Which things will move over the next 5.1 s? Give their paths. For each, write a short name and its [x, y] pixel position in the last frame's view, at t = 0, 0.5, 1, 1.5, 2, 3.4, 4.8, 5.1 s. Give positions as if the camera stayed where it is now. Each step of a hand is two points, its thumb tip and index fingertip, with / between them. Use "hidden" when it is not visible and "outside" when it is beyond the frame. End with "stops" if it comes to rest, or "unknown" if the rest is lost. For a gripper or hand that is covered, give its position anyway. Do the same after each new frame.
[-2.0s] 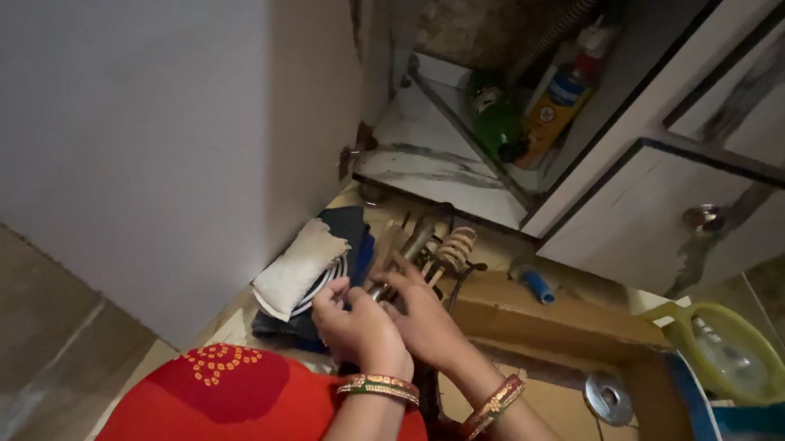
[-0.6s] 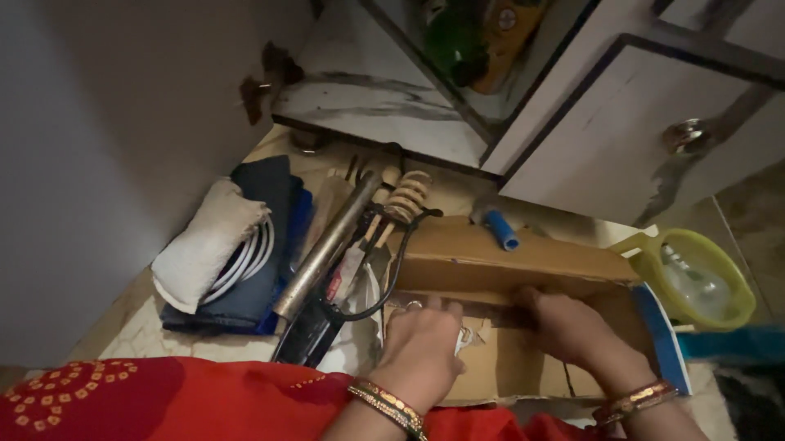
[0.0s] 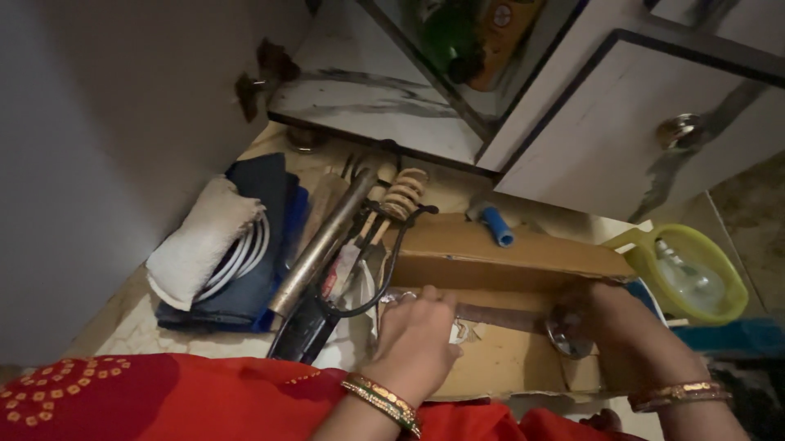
round chrome flange: [568, 333] [562, 331] [551, 327] [462, 273] [464, 282] [470, 245] [453, 241] [466, 248]
long rusty saw blade: [491, 317] [492, 317] [491, 318] [490, 318] [486, 321] [494, 194] [471, 177] [486, 195]
short rusty saw blade: hidden hidden hidden hidden hidden [536, 320] [512, 305] [492, 263]
left hand: [455, 355]/[448, 310] [454, 354]/[444, 314] [455, 350]/[443, 308] [451, 287]/[444, 274] [455, 294]/[448, 292] [460, 250]/[453, 240] [450, 247]/[443, 248] [465, 257]/[455, 261]
right hand: [565, 332]/[548, 301] [568, 349]/[575, 313] [564, 328]/[563, 309] [521, 323]/[524, 297] [523, 339]/[528, 321] [575, 251]/[572, 243] [524, 281]/[528, 270] [513, 248]/[506, 245]

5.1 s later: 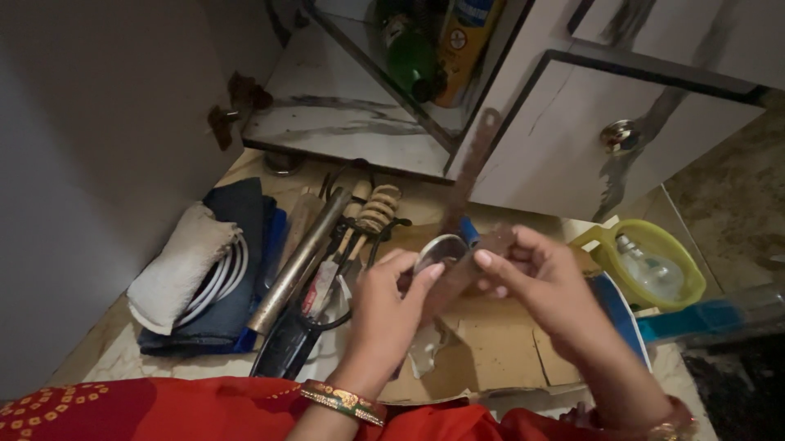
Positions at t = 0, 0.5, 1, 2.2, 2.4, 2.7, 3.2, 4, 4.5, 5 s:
round chrome flange: [439, 260] [444, 266] [332, 190] [252, 250] stops
long rusty saw blade: [457, 208] [465, 228] [361, 150] [274, 242] stops
short rusty saw blade: [464, 272] [441, 297] hidden [244, 294] stops
blue pipe with grey elbow: [469, 230] [469, 230] [469, 230] [469, 230] [469, 230] [451, 203] [477, 214] [391, 210] [326, 245] [257, 233]
left hand: [438, 268]/[430, 272] [453, 290]/[439, 280] [337, 210]/[330, 200] [408, 269]/[403, 243] [406, 273]/[391, 239] [395, 266]/[378, 240] [379, 254]/[366, 244] [367, 215]/[348, 203] [349, 241]/[315, 217] [287, 259]/[270, 216]
right hand: [483, 256]/[478, 254] [478, 249]/[481, 253] [463, 257]/[454, 252] [448, 278]/[467, 276] [469, 265]/[495, 239] [461, 242]/[473, 236] [470, 238]/[472, 227] [433, 228]/[438, 206] [356, 318]/[348, 280] [346, 333]/[327, 279]

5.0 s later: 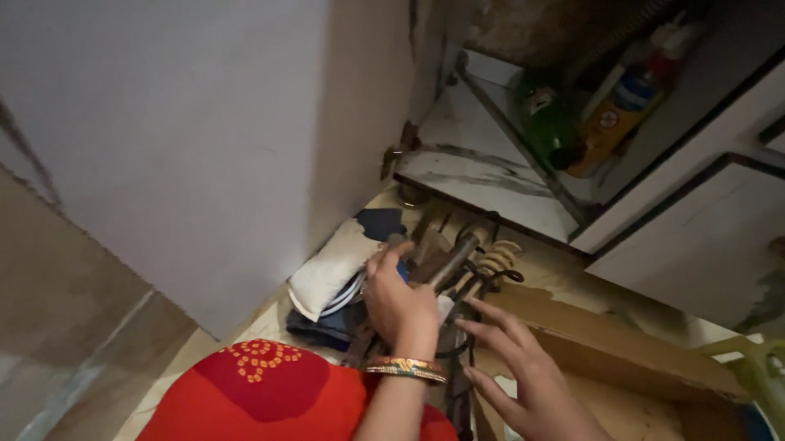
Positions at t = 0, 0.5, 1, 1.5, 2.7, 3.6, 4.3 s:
cardboard box with blue ends: [613, 390] [613, 390] [603, 392] [617, 402] [643, 391] [625, 336] [631, 331]
blue pipe with grey elbow: [401, 263] [445, 282] stops
left hand: [415, 290]/[407, 250] [479, 290]/[475, 267] [489, 334]/[471, 321] [505, 335]/[506, 319] [425, 240]/[423, 241] [508, 290]/[497, 209] [476, 253]/[446, 203]
right hand: [464, 375]/[454, 319] [558, 320]/[570, 287] [604, 365]/[616, 335] [634, 362]/[642, 346] [715, 338]/[734, 334] [657, 317]/[684, 300] [721, 346]/[713, 335]

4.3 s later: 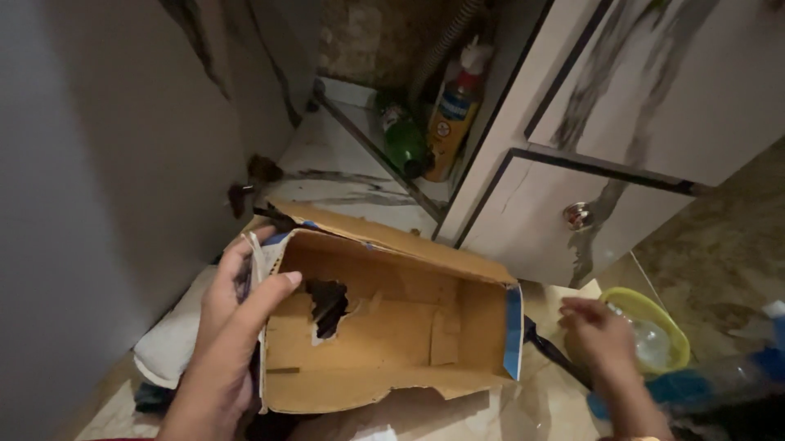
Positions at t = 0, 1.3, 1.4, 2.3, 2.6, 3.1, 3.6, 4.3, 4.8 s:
cardboard box with blue ends: [386, 318] [403, 332] [402, 337] [426, 342] [439, 344] [433, 342] [431, 339] [431, 341] [429, 347]
black-handled paintbrush: [546, 347] [488, 254] [460, 276] [476, 284] [547, 302] [480, 270] [493, 285] [482, 287] [476, 287]
left hand: [290, 275]/[274, 231] [331, 308]/[327, 245] [333, 309]/[329, 249] [350, 333]/[358, 261] [357, 338]/[365, 271] [351, 330]/[357, 265] [356, 333]/[357, 270] stops
right hand: [570, 313]/[565, 305] [522, 304]/[523, 266] [499, 317]/[490, 272] [526, 320]/[514, 291] [592, 334]/[585, 309] [515, 308]/[511, 279] [525, 322]/[526, 293] [509, 324]/[512, 296] [498, 319]/[503, 299]

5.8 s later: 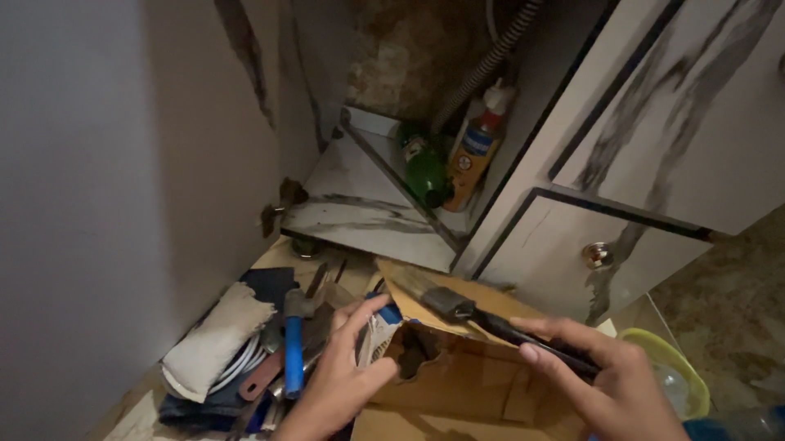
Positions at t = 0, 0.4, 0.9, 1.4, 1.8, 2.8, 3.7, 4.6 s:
black-handled paintbrush: [488, 322] [570, 335] [578, 310] [635, 345] [627, 329] [682, 355] [546, 348] [591, 339]
right hand: [535, 356]/[526, 332] [607, 361]/[608, 349] [637, 305]/[620, 300] [669, 332]/[669, 342] [689, 304]/[670, 326] [781, 326]/[741, 336] [605, 324]/[578, 340] [706, 321]/[666, 335]

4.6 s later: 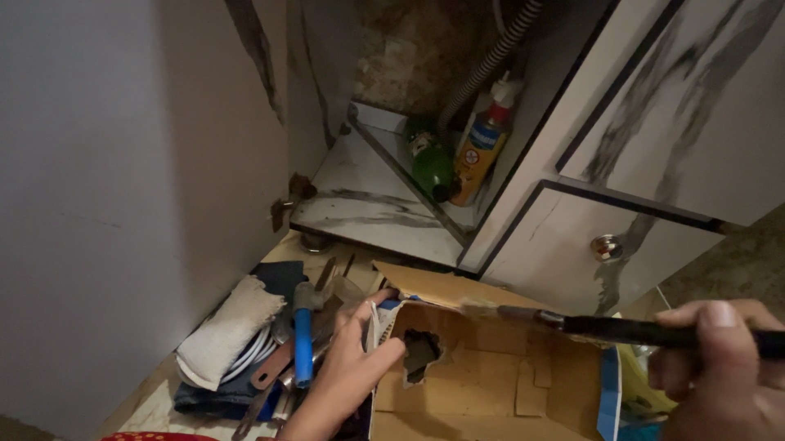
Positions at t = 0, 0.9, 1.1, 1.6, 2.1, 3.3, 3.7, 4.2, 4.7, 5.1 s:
black-handled paintbrush: [601, 327] [601, 325] [620, 325] [651, 325] [664, 332] [584, 322] [559, 321] [518, 317] [495, 347] [485, 375]
left hand: [398, 342]/[383, 293] [398, 343]/[384, 293] [399, 342]/[384, 292] [401, 339]/[382, 292] [402, 336]/[381, 295] [409, 326]/[380, 297] [394, 306]/[383, 305] [380, 301]/[381, 300] stops
right hand: [718, 308]/[677, 322] [688, 299]/[659, 317] [703, 297]/[677, 314] [759, 302]/[716, 317] [714, 302]/[701, 312] [656, 301]/[628, 313] [612, 300]/[589, 317] [606, 301]/[570, 309] [581, 308]/[556, 327] [566, 326]/[553, 348]

